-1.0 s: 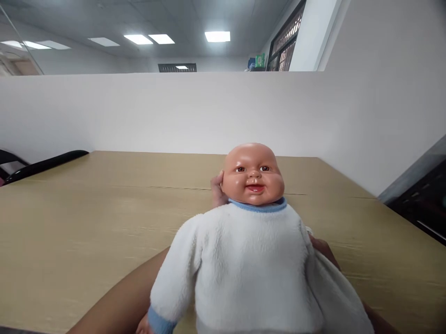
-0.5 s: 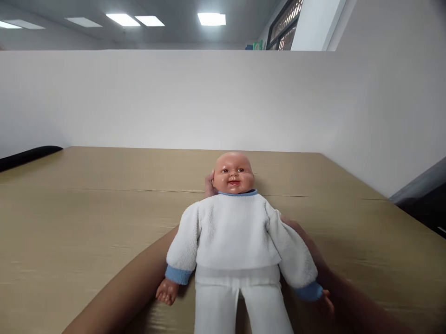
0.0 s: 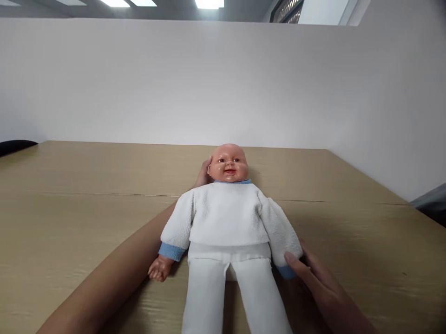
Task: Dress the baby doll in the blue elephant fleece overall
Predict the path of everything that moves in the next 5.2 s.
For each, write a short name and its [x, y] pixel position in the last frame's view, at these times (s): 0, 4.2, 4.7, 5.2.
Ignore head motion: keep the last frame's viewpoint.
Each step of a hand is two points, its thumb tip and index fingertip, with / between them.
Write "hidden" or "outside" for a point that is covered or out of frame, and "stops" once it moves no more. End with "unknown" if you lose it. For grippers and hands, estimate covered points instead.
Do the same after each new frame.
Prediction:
baby doll in white outfit: [229, 234] [230, 245] stops

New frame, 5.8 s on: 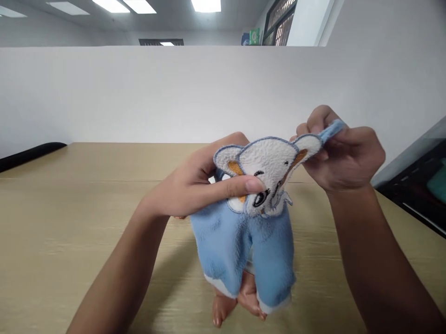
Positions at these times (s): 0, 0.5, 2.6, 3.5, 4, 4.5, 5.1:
blue elephant fleece overall: [249, 223] [247, 211] [246, 227] [235, 251] [234, 275] [232, 275] [230, 243]
left hand: [264, 183]/[245, 177] [242, 184]/[238, 177] [216, 236]/[219, 229] [218, 243]/[222, 234] [210, 281]/[211, 274] [214, 280]/[216, 264] [203, 235]/[205, 231]
right hand: [325, 131]/[320, 137] [274, 211]/[261, 190] [258, 261]/[225, 204] [238, 244]/[234, 237] [234, 271]/[240, 270] [232, 271]/[225, 255] [230, 253]/[226, 241]

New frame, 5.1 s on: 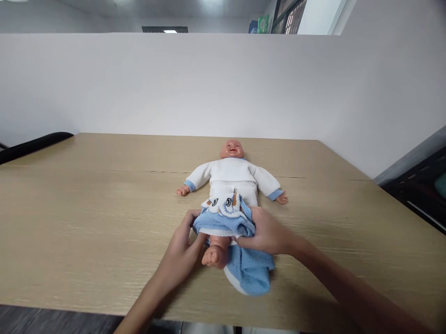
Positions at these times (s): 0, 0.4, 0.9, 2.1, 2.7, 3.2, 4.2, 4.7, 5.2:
blue elephant fleece overall: [233, 232] [240, 237] [242, 242] [250, 241] [256, 242] [253, 235] [255, 235] [257, 242] [258, 250]
left hand: [208, 224]/[209, 220] [210, 222]/[204, 196] [254, 226]/[241, 218] [243, 237]/[249, 231] [239, 246]/[248, 240] [237, 248]/[245, 237] [244, 251]/[248, 242] [242, 269]/[256, 247] [251, 253]/[259, 238]
right hand: [234, 241]/[230, 230] [253, 225]/[247, 213] [256, 230]/[248, 216] [261, 228]/[253, 232] [272, 236]/[258, 238] [279, 232]/[271, 244] [267, 235]/[258, 228] [267, 245]/[260, 236] [262, 257]/[261, 236]

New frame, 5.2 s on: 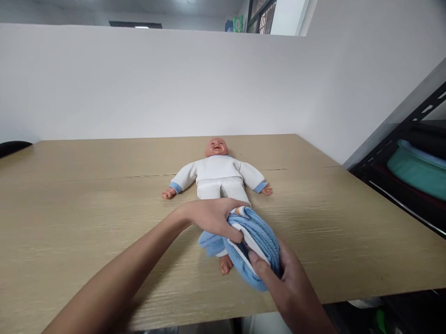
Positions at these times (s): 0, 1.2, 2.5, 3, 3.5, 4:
blue elephant fleece overall: [247, 241] [247, 247] [238, 228] [229, 227] stops
left hand: [240, 245]/[247, 230] [240, 255]/[244, 223] [233, 244]/[233, 221] [206, 229]/[208, 219] [206, 221]/[205, 215] [201, 205]/[205, 208]
right hand: [251, 247]/[249, 228] [262, 255]/[260, 238] [263, 232]/[255, 220] [251, 202]/[247, 203] unknown

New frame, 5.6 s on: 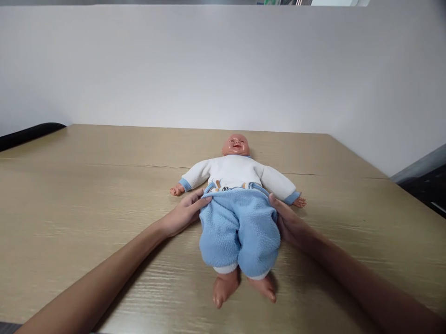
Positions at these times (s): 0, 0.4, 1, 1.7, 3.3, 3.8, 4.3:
baby doll in white outfit: [236, 186] [236, 187] [237, 190] [237, 197] stops
left hand: [213, 196]/[220, 191] [211, 190]/[219, 192] [213, 182]/[217, 186] [211, 186]/[218, 188] [201, 189]/[203, 185] [208, 190]/[204, 194] [208, 179]/[213, 180]
right hand: [268, 193]/[251, 197] [265, 194]/[258, 199] [261, 185]/[256, 190] [267, 185]/[257, 188] [271, 197]/[268, 194] [264, 191]/[265, 202] [266, 184]/[257, 182]

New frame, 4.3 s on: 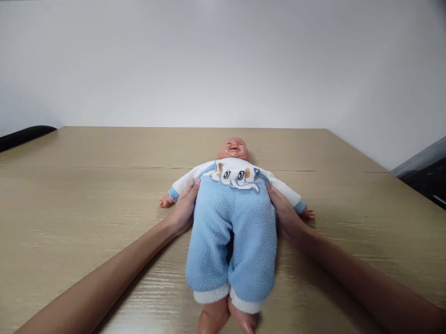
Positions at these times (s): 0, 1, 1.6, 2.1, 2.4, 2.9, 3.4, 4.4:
baby doll in white outfit: [233, 197] [236, 199] [238, 199] [238, 199] [240, 200] [243, 202] [240, 200] [237, 198]
left hand: [203, 179]/[209, 179] [201, 178]/[200, 186] [201, 178]/[204, 183] [202, 180]/[204, 182] [202, 180]/[201, 182] [200, 181]/[200, 180] [190, 191]/[191, 186] [203, 170]/[205, 176]
right hand: [264, 182]/[255, 180] [267, 183]/[265, 191] [273, 188]/[272, 195] [250, 171]/[254, 167] [202, 177]/[191, 173] [195, 168]/[189, 165] [212, 169]/[198, 169] [211, 172]/[216, 173]

